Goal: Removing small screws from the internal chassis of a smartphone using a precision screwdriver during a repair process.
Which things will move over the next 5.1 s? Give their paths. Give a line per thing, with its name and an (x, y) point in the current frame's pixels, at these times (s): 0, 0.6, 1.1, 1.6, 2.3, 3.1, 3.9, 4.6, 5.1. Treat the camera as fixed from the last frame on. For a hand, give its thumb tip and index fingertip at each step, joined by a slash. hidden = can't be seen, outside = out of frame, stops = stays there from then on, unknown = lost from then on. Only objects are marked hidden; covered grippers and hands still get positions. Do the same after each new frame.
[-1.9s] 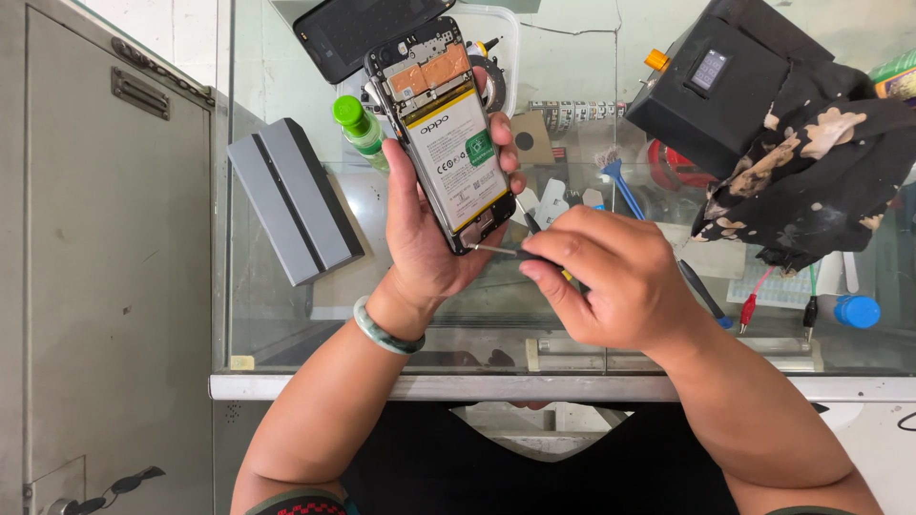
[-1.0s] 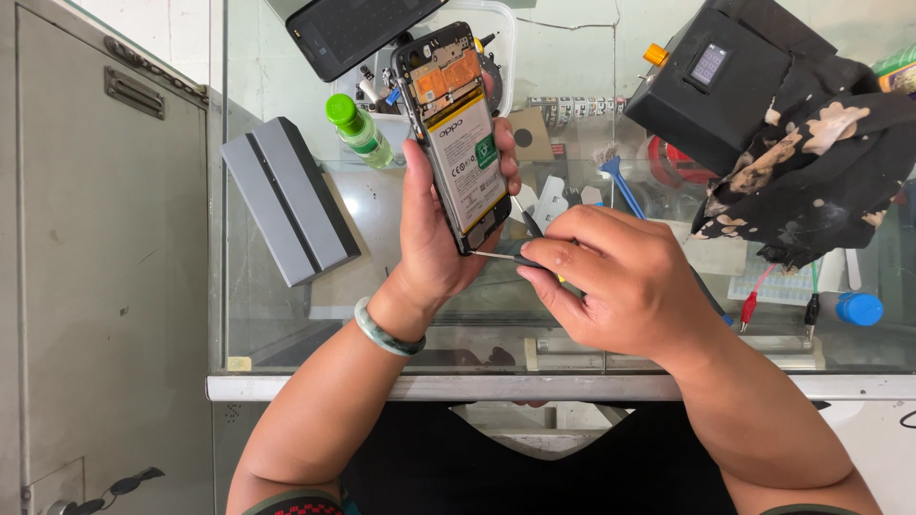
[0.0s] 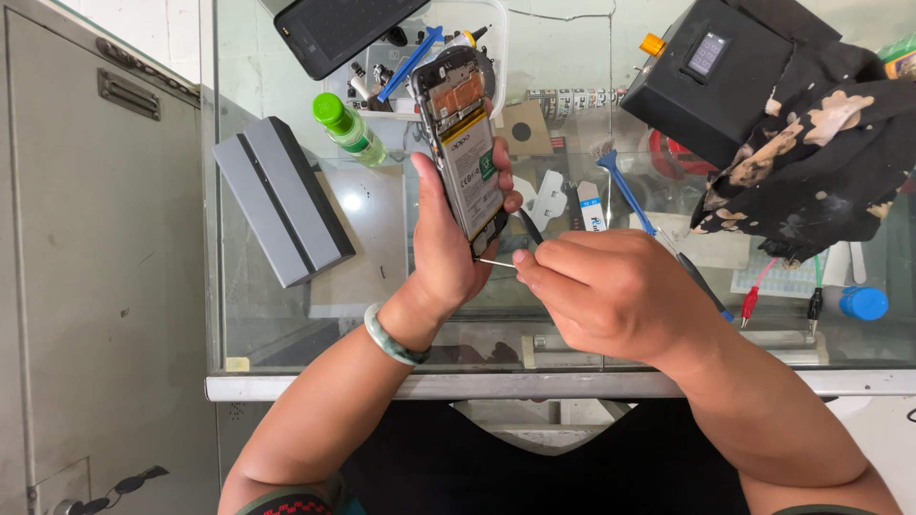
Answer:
opened OPPO smartphone with exposed battery: (461, 153) (472, 163) (482, 162) (453, 157) (466, 164) (480, 167) (484, 176) (474, 160) (462, 157)
black precision screwdriver with yellow cap: (541, 272) (550, 275) (553, 273) (542, 274) (540, 275) (554, 283) (564, 279) (589, 236) (574, 239)
left hand: (414, 155)/(486, 114) (459, 170)/(496, 144) (459, 164)/(509, 154) (443, 159)/(488, 112) (460, 160)/(496, 117) (455, 176)/(503, 176) (459, 185)/(500, 178) (408, 146)/(523, 126) (396, 146)/(511, 114)
right hand: (525, 259)/(568, 291) (542, 260)/(546, 286) (533, 260)/(553, 285) (537, 275)/(547, 275) (535, 271)/(541, 277) (537, 276)/(560, 292) (535, 275)/(549, 293) (600, 218)/(572, 230) (580, 215)/(564, 234)

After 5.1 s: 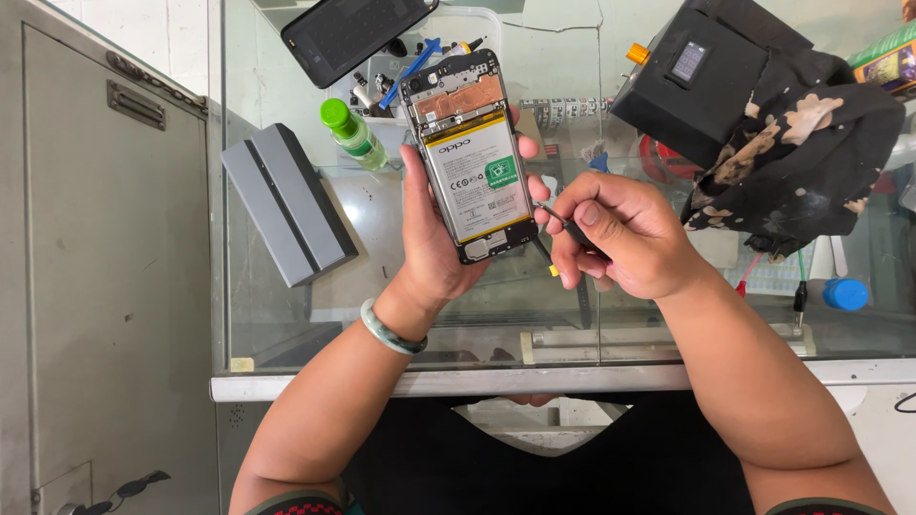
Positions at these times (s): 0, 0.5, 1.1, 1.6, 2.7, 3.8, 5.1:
opened OPPO smartphone with exposed battery: (468, 156) (428, 141) (431, 143) (443, 137) (509, 112) (507, 115) (496, 128)
black precision screwdriver with yellow cap: (575, 233) (567, 206) (565, 210) (560, 193) hidden hidden hidden
left hand: (406, 146)/(514, 115) (361, 137)/(467, 93) (371, 136)/(471, 95) (380, 132)/(474, 92) (454, 89)/(537, 81) (448, 94)/(539, 84) (437, 107)/(533, 95)
right hand: (581, 209)/(565, 229) (557, 185)/(557, 196) (555, 202)/(559, 212) (553, 199)/(540, 161) (293, 190)/(303, 197) (326, 218)/(345, 226) (338, 267)/(353, 271)

